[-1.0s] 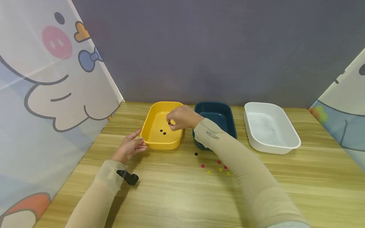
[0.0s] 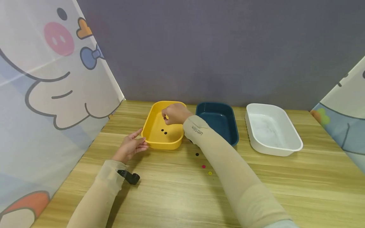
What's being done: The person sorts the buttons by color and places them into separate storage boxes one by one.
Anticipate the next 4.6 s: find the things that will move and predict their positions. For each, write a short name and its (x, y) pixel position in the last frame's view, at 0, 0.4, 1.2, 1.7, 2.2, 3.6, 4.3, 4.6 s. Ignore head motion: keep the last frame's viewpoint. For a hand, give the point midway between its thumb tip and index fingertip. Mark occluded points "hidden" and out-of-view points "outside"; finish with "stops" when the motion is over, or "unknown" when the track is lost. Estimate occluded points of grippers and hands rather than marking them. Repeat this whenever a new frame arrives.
black button: (165, 118) (167, 117) (173, 122) (177, 126) stops
black button: (197, 155) (197, 155) (197, 155) (197, 155) (197, 155) (195, 163) (197, 174) (198, 176)
right hand: (164, 120) (167, 119) (171, 132) (187, 148) (197, 160) (196, 169) (199, 179) (201, 181)

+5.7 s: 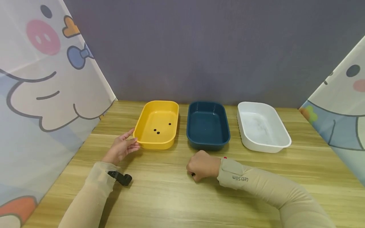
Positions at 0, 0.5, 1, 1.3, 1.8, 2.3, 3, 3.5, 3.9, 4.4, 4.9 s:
black button: (193, 174) (191, 173) (193, 163) (189, 163) (184, 153) (174, 145) (171, 138) (170, 134) (168, 130) (166, 127) (160, 123)
right hand: (197, 176) (196, 176) (193, 166) (190, 166) (185, 154) (173, 146) (170, 140) (169, 135) (168, 131) (166, 128) (160, 125)

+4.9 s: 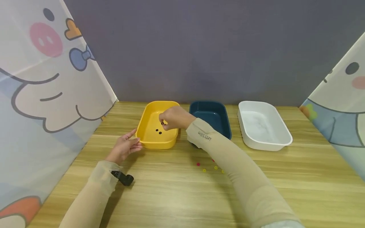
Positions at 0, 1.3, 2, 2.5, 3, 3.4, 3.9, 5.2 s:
black button: (162, 123) (161, 119) (166, 129) stops
right hand: (162, 125) (159, 120) (167, 123) (178, 133) (192, 138) (208, 147) (223, 154) (228, 169)

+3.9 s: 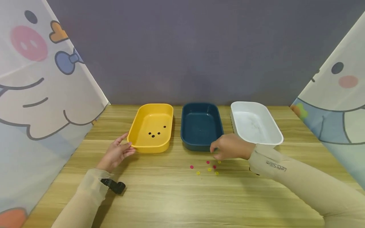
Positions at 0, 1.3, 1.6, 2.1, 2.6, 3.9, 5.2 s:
yellow button: (217, 174) (217, 174) (217, 174) (217, 174) (215, 172) (216, 173) (215, 147)
right hand: (215, 157) (220, 172) (221, 173) (219, 176) (220, 176) (221, 176) (219, 150)

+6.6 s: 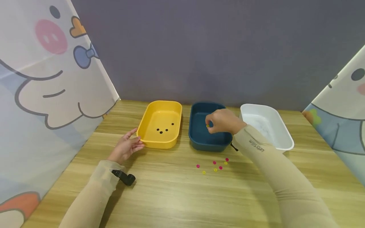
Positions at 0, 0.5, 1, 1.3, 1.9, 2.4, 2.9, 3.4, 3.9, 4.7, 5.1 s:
yellow button: (208, 126) (203, 121) (200, 119) (200, 114) (201, 114) (202, 117) (204, 128) stops
right hand: (209, 128) (204, 123) (200, 120) (200, 115) (200, 115) (202, 119) (202, 117) (196, 128) (199, 147) (205, 170) (204, 175)

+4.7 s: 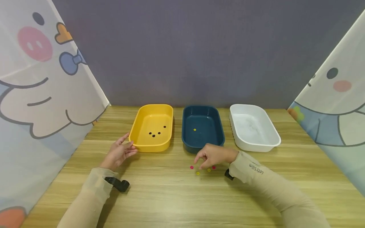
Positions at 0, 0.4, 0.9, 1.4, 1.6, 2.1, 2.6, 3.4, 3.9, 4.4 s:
yellow button: (198, 173) (198, 173) (197, 173) (198, 173) (198, 173) (197, 174) (198, 173) (197, 174) (197, 167) (197, 154)
right hand: (197, 170) (197, 175) (195, 177) (198, 179) (198, 178) (198, 178) (200, 176) (203, 176) (203, 170) (200, 159)

